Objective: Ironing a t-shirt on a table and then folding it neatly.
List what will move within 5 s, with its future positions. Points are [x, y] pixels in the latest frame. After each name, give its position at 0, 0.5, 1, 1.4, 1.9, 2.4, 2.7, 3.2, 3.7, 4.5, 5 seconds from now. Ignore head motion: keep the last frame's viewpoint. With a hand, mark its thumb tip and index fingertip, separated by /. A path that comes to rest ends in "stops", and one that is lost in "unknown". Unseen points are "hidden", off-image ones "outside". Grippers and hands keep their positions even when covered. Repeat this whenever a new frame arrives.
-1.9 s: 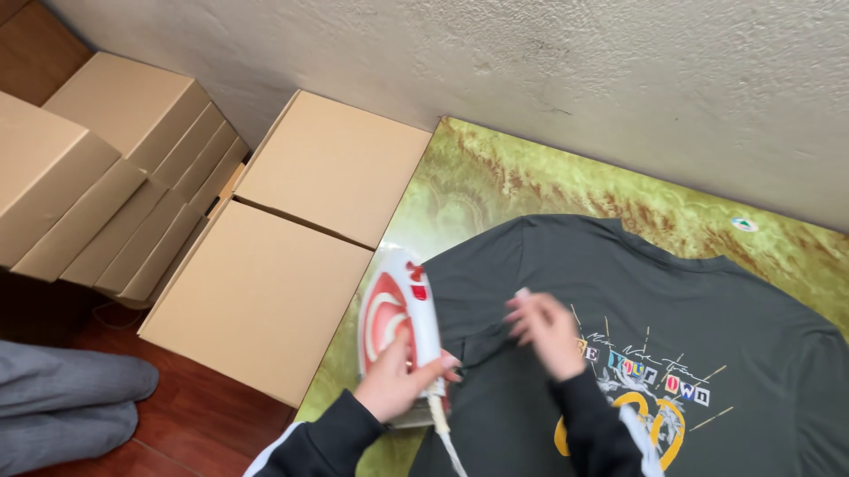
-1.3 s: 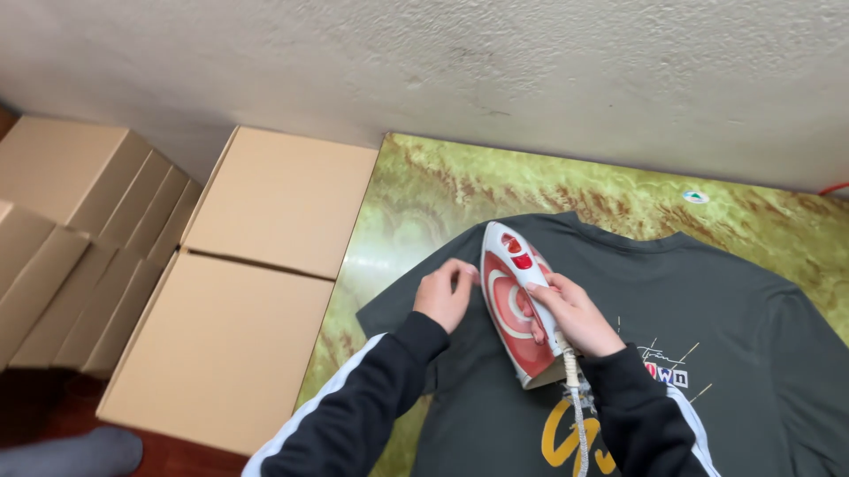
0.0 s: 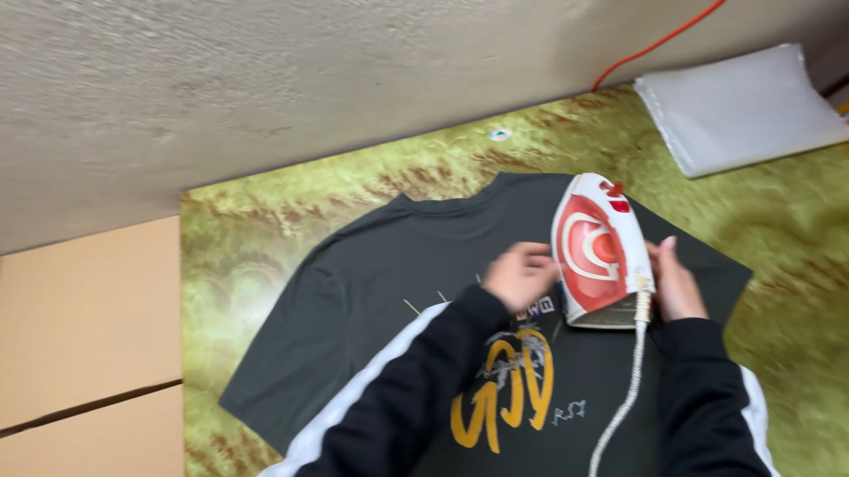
red and white steam iron: [601, 252] [563, 257] [344, 320] [341, 317] [388, 428] [536, 395] [662, 386] [667, 387] [656, 379] outside outside
left hand: [550, 273]/[538, 254] [612, 286]/[580, 266] [348, 349]/[350, 324] [312, 413]/[305, 393] [347, 430]/[339, 398] [346, 423]/[345, 390] [341, 422]/[340, 389] [416, 428]/[414, 397] [719, 421]/[685, 398] outside outside
right hand: [674, 243]/[644, 251] [653, 258]/[633, 265] [639, 265]/[633, 270] [378, 293]/[380, 280] [383, 444]/[395, 404] [552, 416]/[559, 389] [688, 391]/[684, 386] [724, 391]/[717, 383] [741, 410]/[692, 400] [687, 393]/[690, 389] outside

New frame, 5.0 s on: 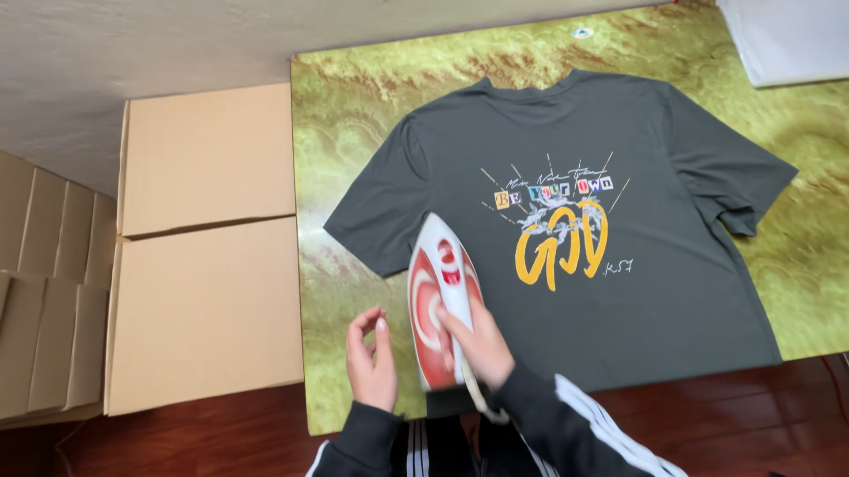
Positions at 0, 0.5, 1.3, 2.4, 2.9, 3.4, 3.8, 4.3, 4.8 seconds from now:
red and white steam iron: [444, 305] [545, 369] [792, 363] [457, 377] [541, 360] outside [781, 134] outside [820, 156]
left hand: [387, 324]/[385, 310] [443, 358]/[431, 329] [681, 361]/[671, 339] [444, 409]/[439, 384] [549, 403]/[530, 358] [783, 246]/[732, 253] [669, 145]/[673, 113] [672, 137]/[670, 110] [776, 143]/[761, 144]
right hand: [444, 315]/[443, 296] [544, 392]/[540, 363] [810, 355]/[816, 341] [749, 353]/[733, 353] [686, 355]/[667, 346] [835, 258]/[819, 248] [770, 126]/[759, 135] outside [830, 171]/[812, 179]

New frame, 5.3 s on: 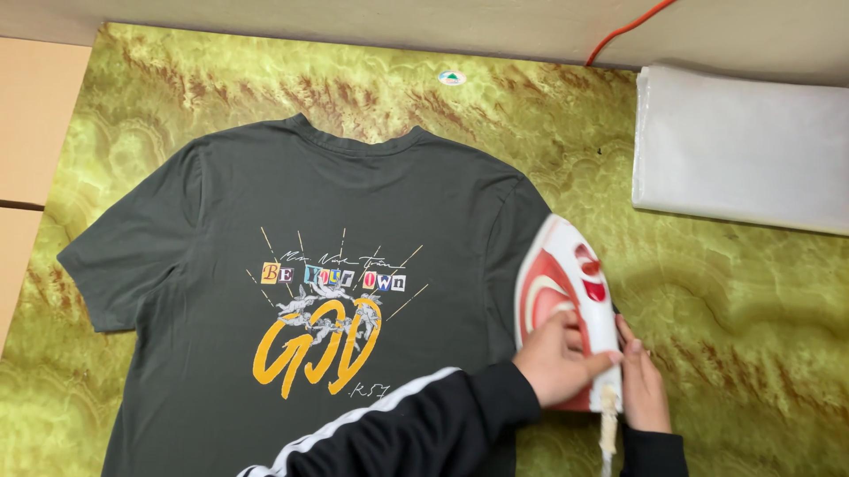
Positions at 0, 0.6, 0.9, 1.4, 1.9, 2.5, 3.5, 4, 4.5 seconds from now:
red and white steam iron: [568, 315] [635, 373] outside outside [658, 462] stops
dark gray printed t-shirt: [325, 318] [325, 318] [325, 318] [325, 318] [361, 316] [337, 337] [345, 310] stops
left hand: [608, 359]/[590, 327] outside/[630, 405] outside [386, 464]/[398, 448] [175, 400]/[161, 383] [107, 356]/[119, 351] [291, 268]/[279, 233] [223, 257]/[195, 222] [237, 342]/[203, 307]
right hand: [635, 346]/[618, 324] [686, 426]/[670, 396] outside outside [538, 427]/[554, 425] [578, 417]/[580, 410] [368, 259]/[377, 234] [517, 279]/[545, 258] [431, 358]/[449, 328]

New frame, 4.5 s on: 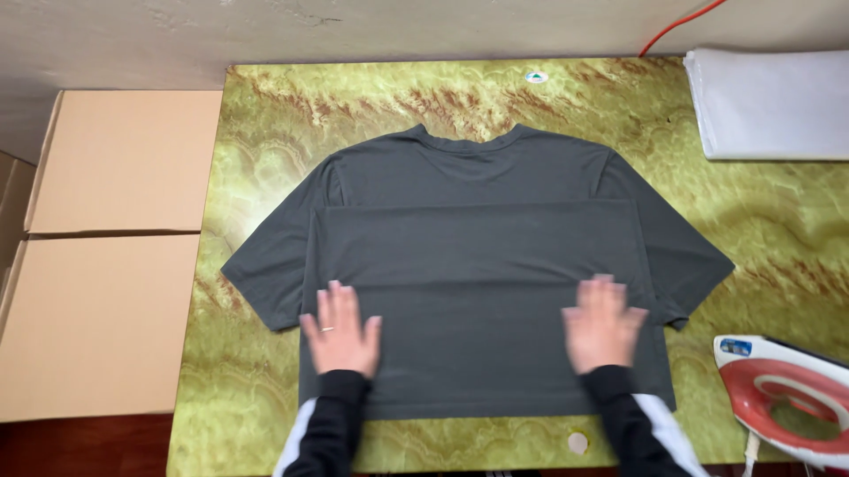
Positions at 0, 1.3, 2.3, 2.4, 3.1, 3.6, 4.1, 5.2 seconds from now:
red and white steam iron: [791, 399] [800, 382] [450, 272] [509, 273] [613, 283] [571, 286] [334, 296] [390, 362]
left hand: [382, 323]/[355, 289] [329, 384]/[311, 355] [349, 325]/[325, 294] [349, 326]/[325, 296] [554, 297]/[541, 270] [607, 312]/[590, 298] [337, 314]/[342, 298] [326, 361]/[310, 336]
right hand: [565, 313]/[580, 282] [790, 411]/[809, 390] [453, 257]/[453, 258] [517, 257]/[516, 262] [678, 273]/[669, 269] [668, 332]/[639, 323] [646, 316]/[641, 314] [385, 373]/[395, 349]

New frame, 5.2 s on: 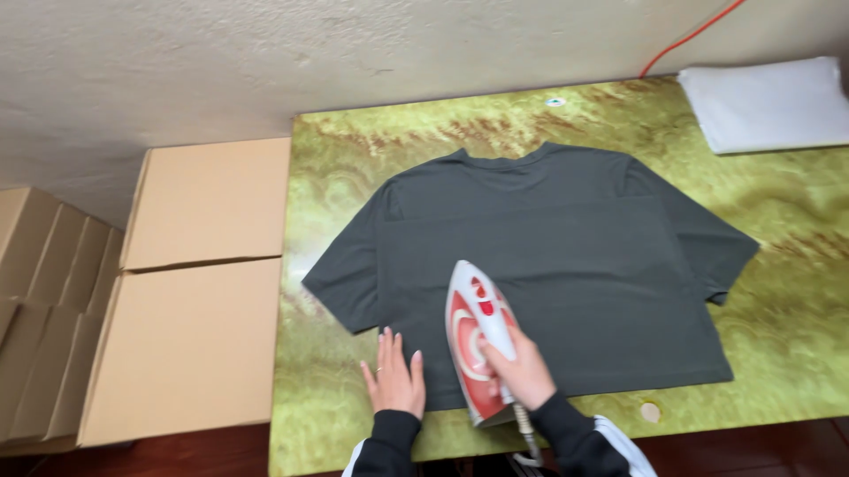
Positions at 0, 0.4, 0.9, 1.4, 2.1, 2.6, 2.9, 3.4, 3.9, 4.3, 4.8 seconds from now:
red and white steam iron: [483, 343] outside outside outside [405, 404] [826, 389] outside outside outside outside outside
dark gray printed t-shirt: [537, 276] [537, 276] [537, 276] [537, 276] [537, 276] [537, 276] [537, 276] [537, 276] [529, 257] [524, 286] [512, 322]
left hand: [417, 354]/[396, 335] [418, 352]/[397, 334] [677, 338]/[652, 310] [716, 364]/[676, 336] [388, 408]/[378, 386] [642, 421]/[616, 358] [841, 393]/[810, 352] [655, 327]/[649, 284] [621, 329]/[639, 309] [531, 379]/[541, 367] [427, 446]/[430, 424]
right hand: [487, 346]/[487, 329] [715, 336]/[711, 346] [767, 329]/[752, 323] [735, 360]/[706, 356] [717, 359]/[712, 359] [654, 368]/[622, 358] [818, 350]/[812, 322] outside outside [756, 304]/[798, 284] [654, 292]/[667, 268]

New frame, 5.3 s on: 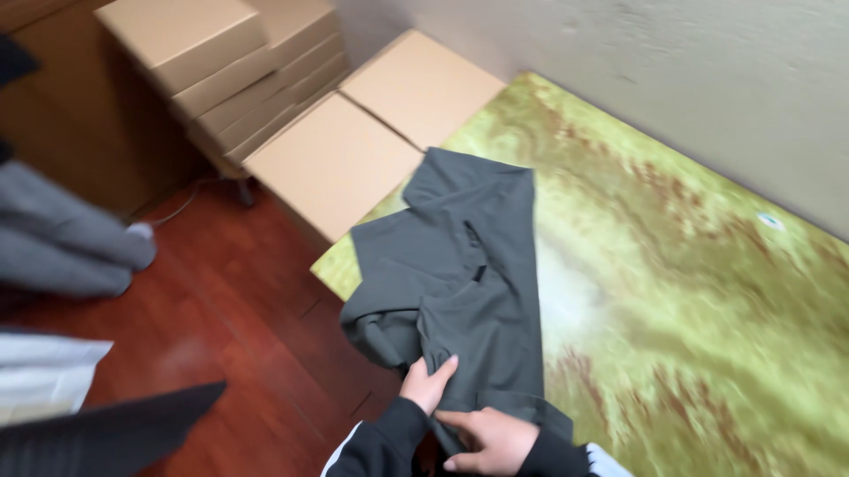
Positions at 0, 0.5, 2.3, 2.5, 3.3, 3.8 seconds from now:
dark gray printed t-shirt: [464, 305] [447, 299] [657, 394] [698, 342] [612, 322] [571, 354]
left hand: [452, 362]/[449, 362] [356, 384]/[354, 381] outside outside [555, 170]/[539, 162] [477, 201]/[468, 186]
right hand: [458, 458]/[440, 421] [536, 227]/[519, 203] unknown

